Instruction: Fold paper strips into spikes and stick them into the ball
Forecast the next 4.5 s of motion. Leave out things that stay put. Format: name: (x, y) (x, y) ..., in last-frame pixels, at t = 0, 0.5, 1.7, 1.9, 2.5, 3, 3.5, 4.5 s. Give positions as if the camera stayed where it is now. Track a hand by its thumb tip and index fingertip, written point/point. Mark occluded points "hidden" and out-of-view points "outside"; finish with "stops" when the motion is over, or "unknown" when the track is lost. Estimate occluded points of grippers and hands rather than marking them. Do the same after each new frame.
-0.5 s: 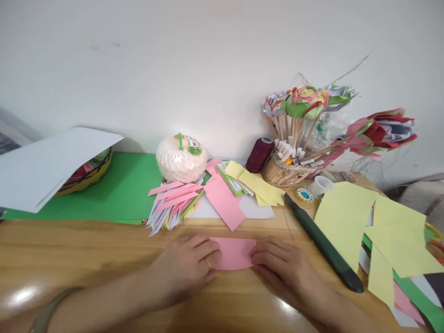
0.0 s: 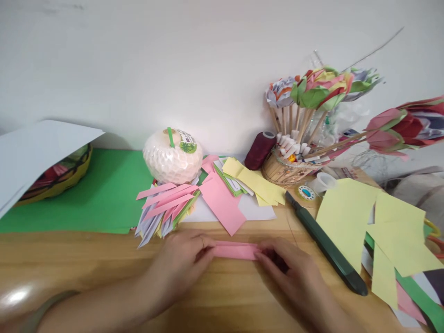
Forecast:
pink paper piece: (234, 251) (234, 248) (236, 247) (236, 248) (237, 251) (234, 253) (231, 264) (229, 256)
left hand: (210, 245)/(215, 251) (208, 243)/(209, 247) (225, 247)/(221, 243) (215, 253)/(225, 247) (229, 268)/(242, 255) (190, 261)/(211, 254) (199, 263)/(207, 259) (235, 233)/(231, 236)
right hand: (258, 251)/(256, 255) (257, 249)/(261, 254) (243, 277)/(234, 255) (245, 277)/(238, 259) (262, 278)/(254, 264) (269, 279)/(255, 259) (260, 277)/(256, 254) (246, 278)/(228, 260)

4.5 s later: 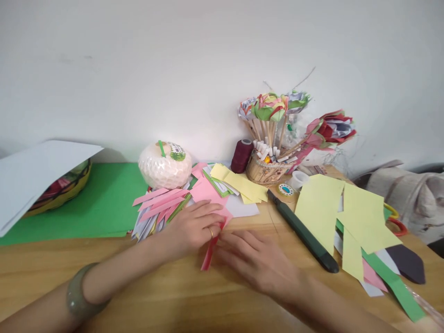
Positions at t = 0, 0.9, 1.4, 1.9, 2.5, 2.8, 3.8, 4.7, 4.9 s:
pink paper piece: (214, 242) (221, 231) (224, 237) (221, 233) (220, 232) (221, 232) (222, 269) (229, 271) (229, 271)
left hand: (219, 224)/(218, 229) (213, 252)/(212, 252) (203, 275)/(211, 269) (200, 265)/(211, 254) (201, 260)/(212, 256) (205, 266)/(212, 258) (202, 253)/(211, 249) (202, 254)/(215, 248) (202, 257)/(215, 249)
right hand: (229, 260)/(215, 249) (222, 252)/(225, 255) (220, 254)/(223, 260) (219, 251)/(221, 259) (222, 245)/(224, 257) (222, 245)/(224, 255) (223, 249)/(215, 253) (226, 247)/(216, 242) (227, 249)/(217, 244)

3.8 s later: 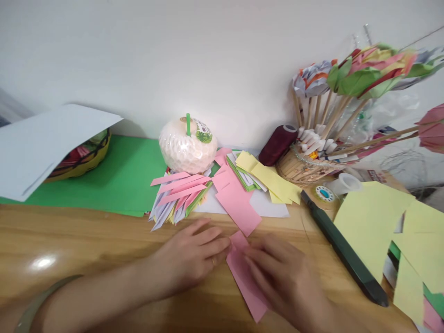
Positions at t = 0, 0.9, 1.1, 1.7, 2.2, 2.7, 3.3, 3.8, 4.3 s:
pink paper piece: (246, 277) (253, 281) (253, 281) (253, 281) (251, 280) (241, 251) (242, 230) (243, 225) (242, 223)
left hand: (224, 255)/(232, 250) (222, 254)/(237, 249) (221, 256)/(237, 249) (221, 255)/(235, 249) (217, 252)/(238, 247) (226, 281)/(234, 273) (223, 268)/(235, 257) (225, 258)/(235, 246) (227, 256)/(232, 250)
right hand: (249, 256)/(238, 256) (253, 253)/(239, 244) (255, 257)/(239, 245) (255, 258)/(243, 252) (266, 280)/(261, 297) (258, 275)/(246, 271) (256, 255)/(243, 249) (249, 245)/(241, 245) (245, 235)/(247, 245)

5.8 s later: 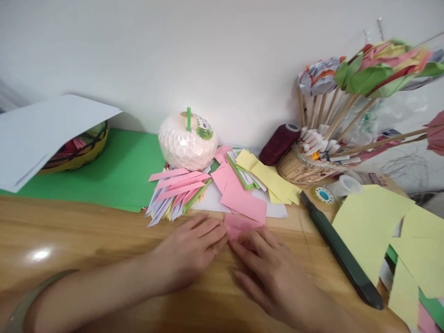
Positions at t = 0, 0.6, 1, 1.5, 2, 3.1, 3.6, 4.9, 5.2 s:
pink paper piece: (242, 228) (239, 272) (244, 272) (245, 272) (245, 274) (243, 268) (235, 241) (236, 235) (237, 240)
left hand: (220, 244)/(228, 237) (220, 257)/(233, 248) (222, 259)/(231, 251) (218, 254)/(234, 246) (222, 256)/(236, 247) (217, 253)/(231, 242) (219, 250)/(219, 247) (222, 238)/(220, 243) (224, 242)/(221, 243)
right hand: (239, 266)/(228, 250) (250, 236)/(252, 244) (249, 237)/(246, 242) (250, 245)/(239, 243) (253, 255)/(236, 245) (273, 253)/(261, 258) (259, 249)/(248, 239) (260, 242)/(252, 247) (258, 250)/(250, 242)

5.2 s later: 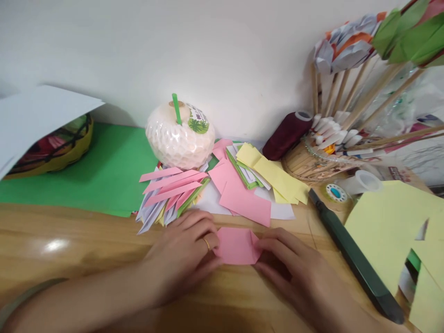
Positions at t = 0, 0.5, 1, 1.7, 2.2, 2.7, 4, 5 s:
left hand: (222, 249)/(219, 250) (216, 243)/(217, 246) (215, 252)/(220, 254) (222, 243)/(221, 250) (220, 242)/(219, 252) (220, 240)/(218, 248) (224, 253)/(234, 251) (213, 254)/(218, 256)
right hand: (261, 258)/(252, 249) (274, 271)/(251, 271) (268, 272)/(253, 265) (258, 251)/(254, 255) (256, 248)/(254, 256) (257, 242)/(256, 254) (274, 263)/(248, 255) (289, 240)/(268, 241)

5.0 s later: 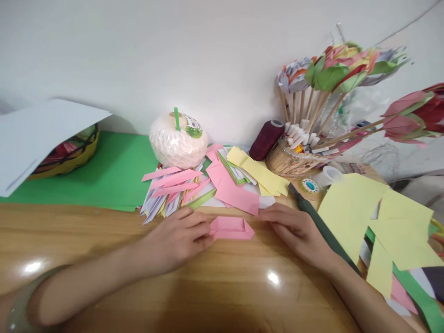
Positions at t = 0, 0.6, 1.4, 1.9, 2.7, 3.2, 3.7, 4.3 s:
left hand: (210, 237)/(214, 240) (219, 236)/(224, 222) (216, 226)/(220, 229) (219, 232)/(216, 235) (218, 233)/(223, 230) (217, 233)/(215, 235) (217, 229)/(216, 234) (217, 223)/(217, 232)
right hand: (271, 221)/(255, 223) (246, 243)/(234, 247) (248, 238)/(236, 229) (249, 237)/(238, 230) (252, 242)/(241, 232) (248, 234)/(244, 235) (249, 229)/(245, 233) (250, 229)/(245, 234)

